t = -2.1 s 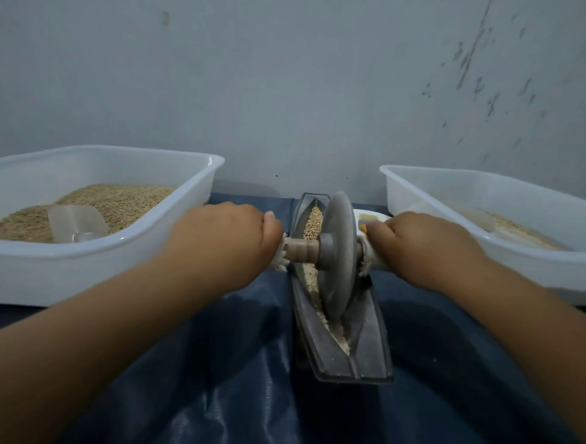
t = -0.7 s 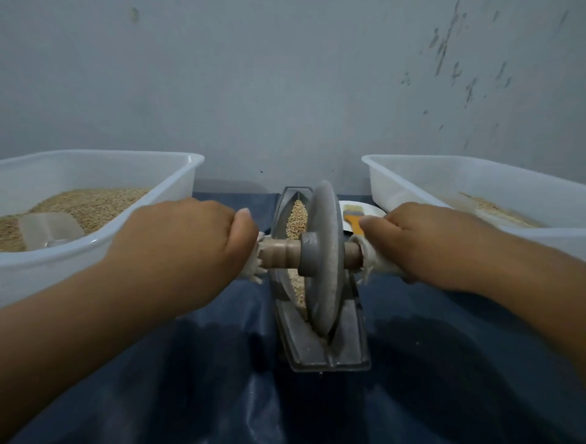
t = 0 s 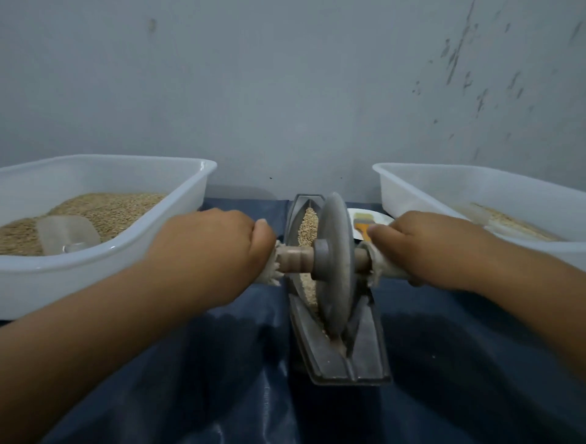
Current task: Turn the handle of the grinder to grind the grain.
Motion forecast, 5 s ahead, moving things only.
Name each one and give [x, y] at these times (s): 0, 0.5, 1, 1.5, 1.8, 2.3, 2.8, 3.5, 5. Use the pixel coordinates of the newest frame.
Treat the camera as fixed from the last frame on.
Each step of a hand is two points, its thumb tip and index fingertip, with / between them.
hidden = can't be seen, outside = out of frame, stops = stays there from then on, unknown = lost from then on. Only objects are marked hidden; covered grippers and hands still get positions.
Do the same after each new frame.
metal grinding wheel with wooden handles: [334, 261] [317, 220] [332, 261] [321, 243] [331, 262] [319, 225] [326, 238] [327, 264] [326, 255]
left hand: [238, 265]/[249, 240] [251, 217]/[255, 201] [241, 259]/[237, 249] [243, 245]/[250, 229] [257, 240]/[227, 241] [256, 221]/[260, 200] [262, 218]/[270, 193] [267, 235]/[248, 261] [258, 227]/[257, 227]
right hand: [368, 220]/[396, 259] [357, 190]/[372, 220] [373, 218]/[399, 249] [358, 208]/[385, 242] [369, 215]/[403, 248] [351, 194]/[369, 226] [360, 204]/[380, 239] [371, 221]/[406, 256] [371, 221]/[390, 254]

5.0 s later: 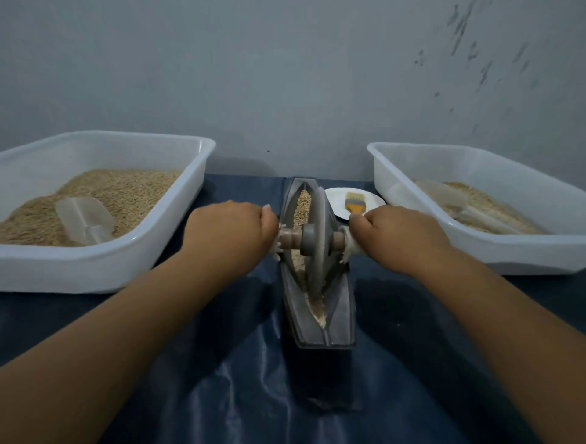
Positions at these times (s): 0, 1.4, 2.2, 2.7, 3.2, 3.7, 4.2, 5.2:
metal grinding wheel with wooden handles: [317, 240] [322, 250] [315, 246] [313, 239] [318, 214] [307, 222] [317, 244] [316, 216]
left hand: [258, 216]/[256, 213] [267, 210]/[247, 244] [267, 216]/[244, 249] [260, 214]/[247, 233] [266, 184]/[269, 175] [261, 198]/[248, 221] [266, 211]/[249, 241] [273, 187]/[266, 193]
right hand: [358, 210]/[372, 240] [364, 219]/[384, 256] [360, 214]/[376, 250] [357, 209]/[369, 239] [360, 199]/[360, 216] [345, 188]/[357, 218] [360, 215]/[377, 248] [353, 191]/[360, 220]

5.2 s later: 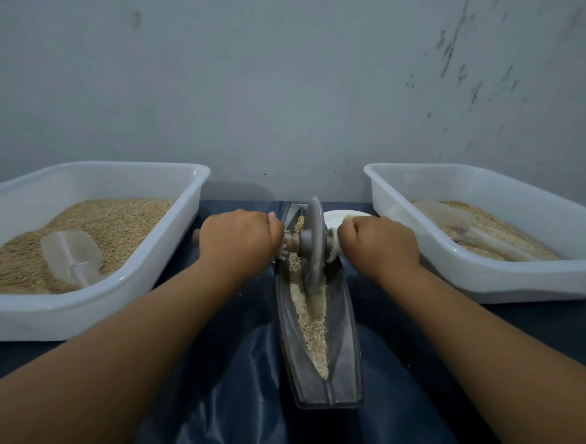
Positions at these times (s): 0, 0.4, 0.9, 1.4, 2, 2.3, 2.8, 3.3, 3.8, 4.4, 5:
metal grinding wheel with wooden handles: [314, 244] [312, 251] [307, 235] [318, 278] [304, 235] [314, 262] [311, 246] [322, 284] [313, 260] [312, 249] [316, 289]
left hand: [267, 217]/[261, 221] [269, 224]/[261, 223] [258, 220]/[256, 215] [269, 240]/[250, 278] [260, 216]/[257, 221] [267, 228]/[253, 257] [261, 225]/[260, 216] [273, 244]/[249, 282] [271, 228]/[255, 257] [270, 215]/[258, 244] [266, 257]/[240, 286]
right hand: [351, 217]/[360, 247] [351, 224]/[361, 254] [340, 203]/[349, 234] [360, 246]/[376, 281] [337, 203]/[349, 234] [348, 232]/[361, 258] [344, 214]/[354, 243] [359, 251]/[379, 290] [344, 227]/[356, 260] [346, 216]/[353, 250] [349, 243]/[377, 284]

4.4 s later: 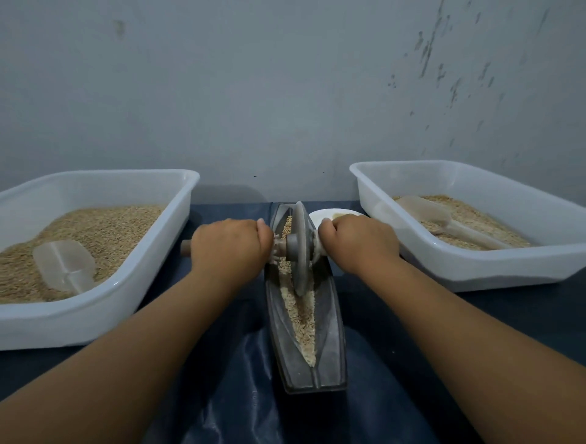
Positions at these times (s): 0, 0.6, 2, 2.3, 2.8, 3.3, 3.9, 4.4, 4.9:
metal grinding wheel with wooden handles: [299, 248] [303, 286] [306, 281] [300, 252] [303, 285] [304, 272] [297, 245] [304, 283] [301, 264]
left hand: [257, 217]/[248, 246] [254, 257]/[230, 286] [254, 245]/[236, 285] [253, 224]/[243, 242] [250, 255]/[232, 291] [253, 237]/[240, 270] [240, 221]/[251, 224] [249, 253]/[231, 285] [248, 231]/[239, 263]
right hand: [331, 215]/[339, 247] [332, 241]/[360, 278] [338, 244]/[360, 280] [329, 218]/[339, 249] [333, 243]/[359, 279] [331, 235]/[347, 268] [326, 214]/[337, 242] [336, 247]/[359, 279] [330, 231]/[345, 261]

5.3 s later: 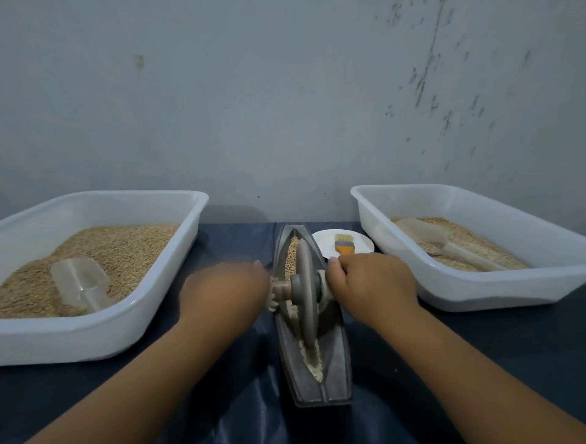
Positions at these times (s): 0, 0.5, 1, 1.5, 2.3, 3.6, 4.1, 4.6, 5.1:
metal grinding wheel with wooden handles: [306, 289] [308, 293] [301, 265] [309, 301] [314, 297] [309, 279] [304, 272] [308, 301] [303, 258]
left hand: [255, 259]/[243, 290] [254, 261]/[246, 288] [246, 255]/[245, 242] [248, 279]/[241, 297] [268, 265]/[245, 289] [257, 262]/[259, 248] [253, 258]/[254, 250] [257, 276]/[239, 306] [253, 237]/[254, 234]
right hand: [334, 254]/[349, 281] [335, 259]/[354, 289] [329, 235]/[340, 261] [338, 263]/[359, 294] [343, 264]/[360, 297] [334, 250]/[346, 278] [331, 239]/[343, 267] [337, 267]/[357, 292] [328, 231]/[337, 259]

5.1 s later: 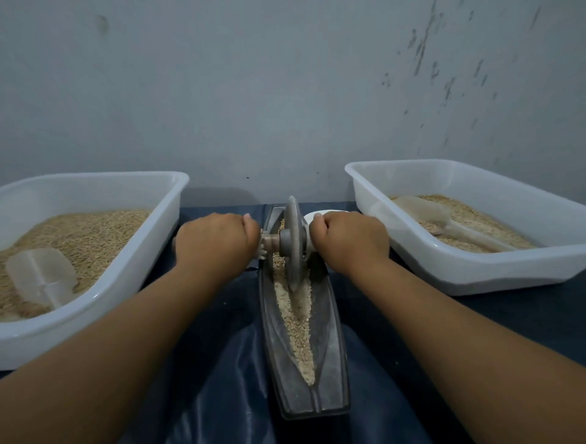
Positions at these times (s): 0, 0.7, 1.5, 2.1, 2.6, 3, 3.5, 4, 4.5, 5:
metal grinding wheel with wooden handles: [293, 243] [302, 264] [295, 253] [297, 278] [298, 271] [303, 268] [309, 289] [295, 245] [305, 288] [303, 274]
left hand: [236, 221]/[238, 217] [241, 227]/[235, 250] [247, 221]/[236, 244] [237, 253]/[225, 280] [239, 238]/[231, 261] [243, 235]/[235, 260] [252, 253]/[232, 287] [244, 225]/[242, 228] [250, 250]/[231, 285] [255, 237]/[236, 271]
right hand: [321, 212]/[331, 242] [334, 232]/[344, 265] [324, 221]/[333, 249] [329, 239]/[345, 271] [327, 235]/[339, 269] [334, 235]/[342, 269] [336, 253]/[355, 289] [322, 213]/[332, 243] [336, 250]/[358, 287] [331, 240]/[342, 272]

